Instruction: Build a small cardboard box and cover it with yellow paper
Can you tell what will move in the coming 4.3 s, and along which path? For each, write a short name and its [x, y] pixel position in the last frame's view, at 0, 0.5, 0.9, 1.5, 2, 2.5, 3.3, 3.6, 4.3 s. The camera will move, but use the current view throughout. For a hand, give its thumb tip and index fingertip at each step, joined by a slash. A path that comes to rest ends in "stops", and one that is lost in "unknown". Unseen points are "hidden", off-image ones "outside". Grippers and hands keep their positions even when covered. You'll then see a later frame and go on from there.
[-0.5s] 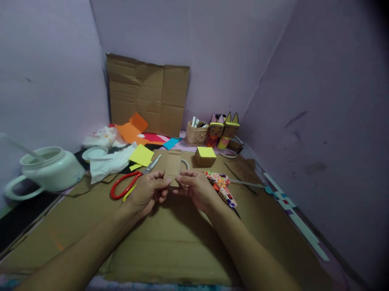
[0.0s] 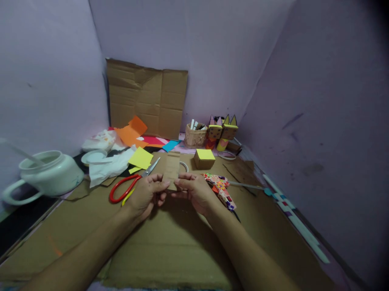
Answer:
brown cardboard strip: [171, 173] [174, 173] [175, 176] [175, 176] [175, 176] [174, 175] [174, 175] [176, 173] [178, 169]
left hand: [175, 183]/[167, 183] [177, 186]/[168, 183] [170, 177]/[169, 185] [174, 183]/[170, 186] [175, 184]/[170, 186] [174, 183]/[170, 186] [177, 186]/[170, 186] [175, 186]/[172, 185] [175, 180]/[172, 184]

